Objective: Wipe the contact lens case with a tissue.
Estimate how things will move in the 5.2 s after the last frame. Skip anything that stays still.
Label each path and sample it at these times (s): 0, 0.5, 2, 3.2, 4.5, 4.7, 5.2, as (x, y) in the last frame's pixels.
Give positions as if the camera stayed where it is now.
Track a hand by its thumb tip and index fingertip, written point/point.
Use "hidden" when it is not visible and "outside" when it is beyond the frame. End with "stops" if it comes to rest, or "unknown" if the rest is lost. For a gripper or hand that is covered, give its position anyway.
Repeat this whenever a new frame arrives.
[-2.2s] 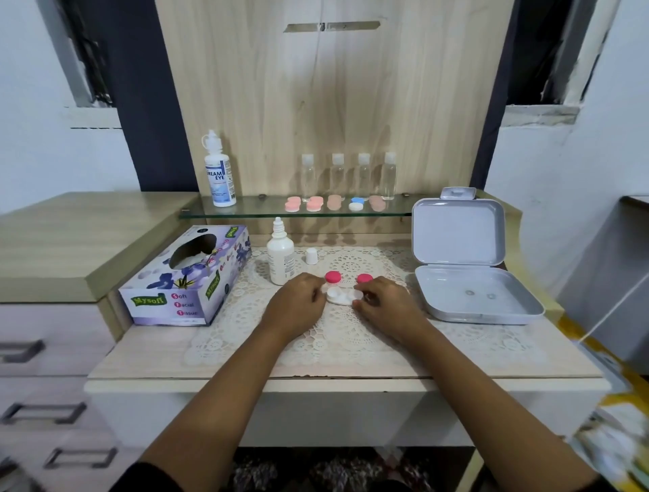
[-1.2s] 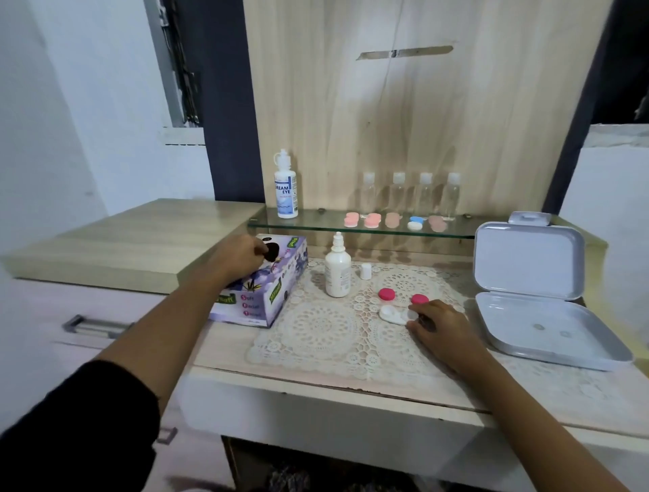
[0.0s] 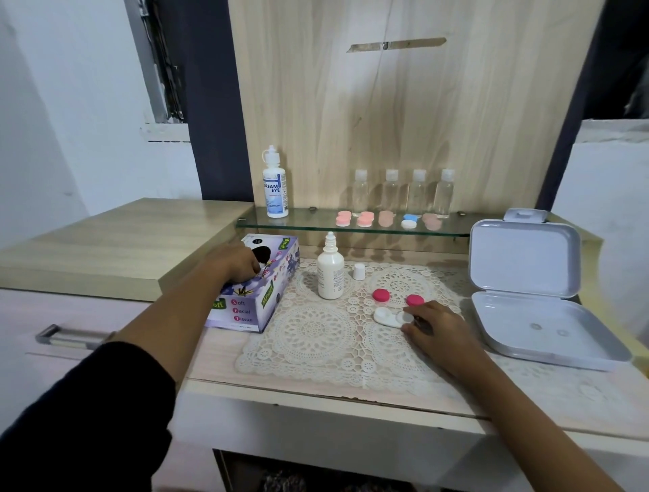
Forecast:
white tissue: hidden hidden (255, 230) (378, 318) stops
left hand: (251, 269)/(258, 273) (248, 270)/(251, 273) (237, 210)/(243, 217) (384, 300)/(391, 300) (382, 317)/(378, 321) (380, 316)/(372, 323) (383, 311)/(388, 306)

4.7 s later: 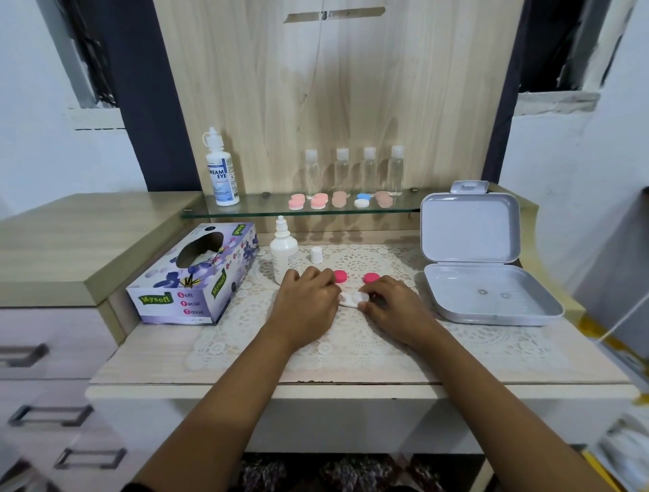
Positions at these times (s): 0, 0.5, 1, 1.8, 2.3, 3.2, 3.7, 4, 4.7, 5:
white tissue: (342, 297) (338, 297) (334, 296) (357, 284) (360, 295) (358, 300) (357, 300) (357, 300) (365, 295) (374, 279)
left hand: (336, 297)/(330, 304) (340, 291)/(345, 286) (336, 289)/(338, 287) (342, 275)/(347, 276) (347, 299)/(344, 287) (346, 298)/(346, 289) (346, 299)/(346, 288) (348, 298)/(346, 288) (348, 300)/(346, 288) (348, 290)/(351, 288)
right hand: (359, 299)/(358, 288) (358, 299)/(356, 289) (357, 299)/(356, 288) (360, 287)/(362, 284) (371, 293)/(363, 285) (365, 300)/(355, 302) (364, 298)/(355, 294) (365, 298)/(361, 289) (378, 289)/(360, 291) (382, 276)/(363, 272)

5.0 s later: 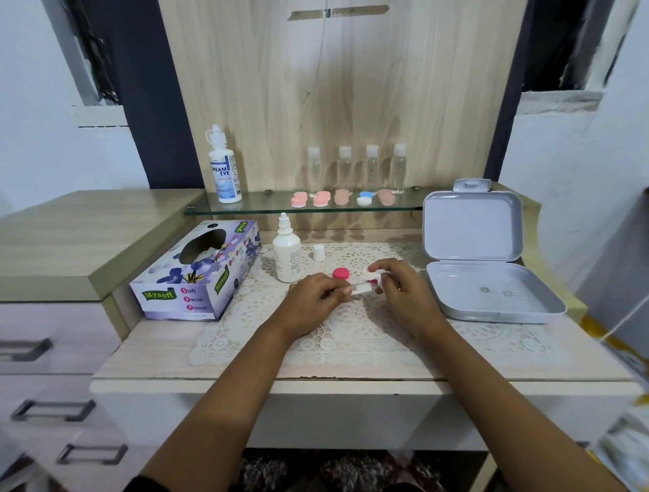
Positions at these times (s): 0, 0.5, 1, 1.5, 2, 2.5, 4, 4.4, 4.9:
white contact lens case: (357, 289) (353, 282) (351, 283) (350, 278) (350, 287) (349, 287) (348, 283) (349, 290) (350, 290)
white tissue: (376, 276) (378, 276) (372, 280) (373, 278) (362, 282) (355, 280) (367, 283) (377, 283) (373, 286)
left hand: (350, 287)/(353, 285) (352, 286)/(351, 275) (355, 293)/(350, 269) (350, 286)/(348, 269) (358, 298)/(354, 274) (358, 297)/(354, 276) (341, 276)/(349, 268) (337, 294)/(343, 277) (337, 298)/(347, 268)
right hand: (384, 273)/(366, 269) (370, 277)/(365, 266) (377, 278)/(372, 271) (379, 278)/(374, 270) (364, 285)/(359, 274) (363, 282)/(359, 281) (370, 282)/(364, 271) (382, 281)/(378, 276) (378, 290)/(376, 291)

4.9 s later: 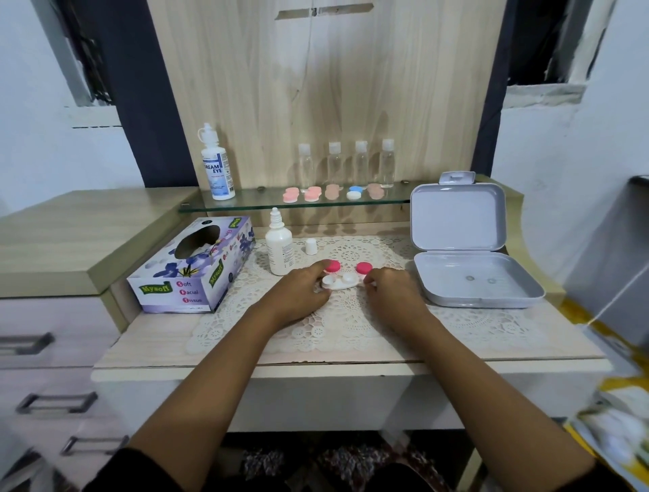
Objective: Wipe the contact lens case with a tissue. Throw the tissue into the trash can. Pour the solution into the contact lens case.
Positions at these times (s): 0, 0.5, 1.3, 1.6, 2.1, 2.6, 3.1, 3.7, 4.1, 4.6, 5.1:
white tissue: (361, 276) (357, 279) (218, 295) (125, 329) outside outside outside outside hidden hidden hidden
left hand: (328, 288)/(338, 260) (305, 300)/(313, 288) (196, 367)/(213, 353) (125, 409)/(147, 386) outside/(60, 479) outside outside outside outside (22, 464)/(63, 424) (209, 357)/(219, 338)
right hand: (367, 280)/(365, 281) (371, 273)/(360, 265) (230, 293)/(221, 284) (147, 320)/(136, 313) outside (23, 480)/(11, 481) outside outside outside (21, 358)/(21, 349) (199, 276)/(195, 271)

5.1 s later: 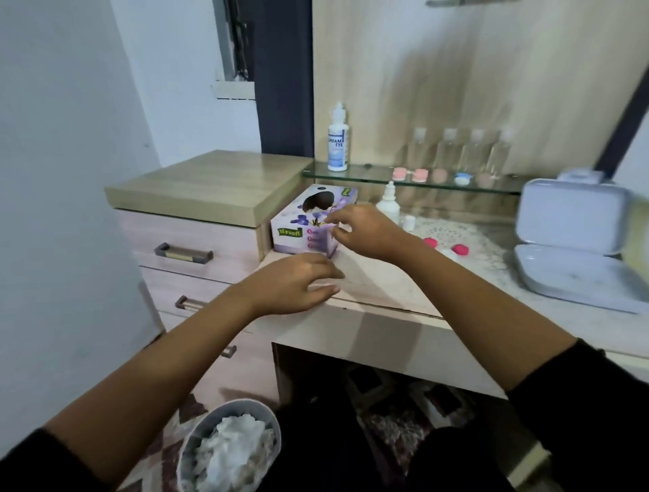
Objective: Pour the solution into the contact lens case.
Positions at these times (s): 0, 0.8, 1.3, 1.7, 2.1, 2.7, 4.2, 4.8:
white solution dropper bottle: (388, 209) (388, 209) (388, 209) (383, 215) (385, 216) (395, 236) (399, 237) (402, 235)
left hand: (339, 286)/(341, 276) (425, 261)/(427, 248) (428, 254)/(424, 243) (396, 219)/(366, 199) (402, 221)/(383, 208) (396, 246)/(398, 222) (385, 248)/(398, 225) (388, 249)/(398, 222)
right hand: (333, 226)/(326, 223) (451, 250)/(446, 242) (445, 257)/(448, 253) stops

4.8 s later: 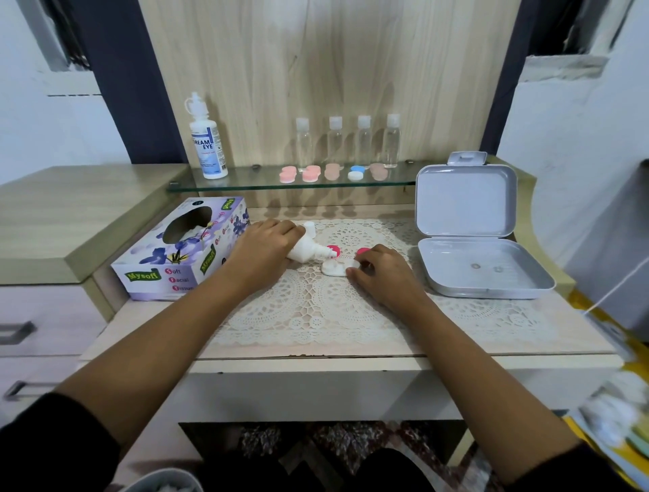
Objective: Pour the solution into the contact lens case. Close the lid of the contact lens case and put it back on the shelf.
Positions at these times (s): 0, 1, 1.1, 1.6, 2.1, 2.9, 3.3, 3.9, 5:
white solution dropper bottle: (301, 248) (317, 245) (318, 245) (318, 245) (318, 245) (283, 226) (277, 229) stops
left hand: (287, 266)/(294, 234) (302, 259)/(317, 234) (302, 259)/(317, 234) (301, 258)/(317, 233) (304, 264)/(315, 235) (302, 231)/(280, 214) (296, 234)/(273, 219) (313, 241)/(309, 224) (333, 254)/(336, 243)

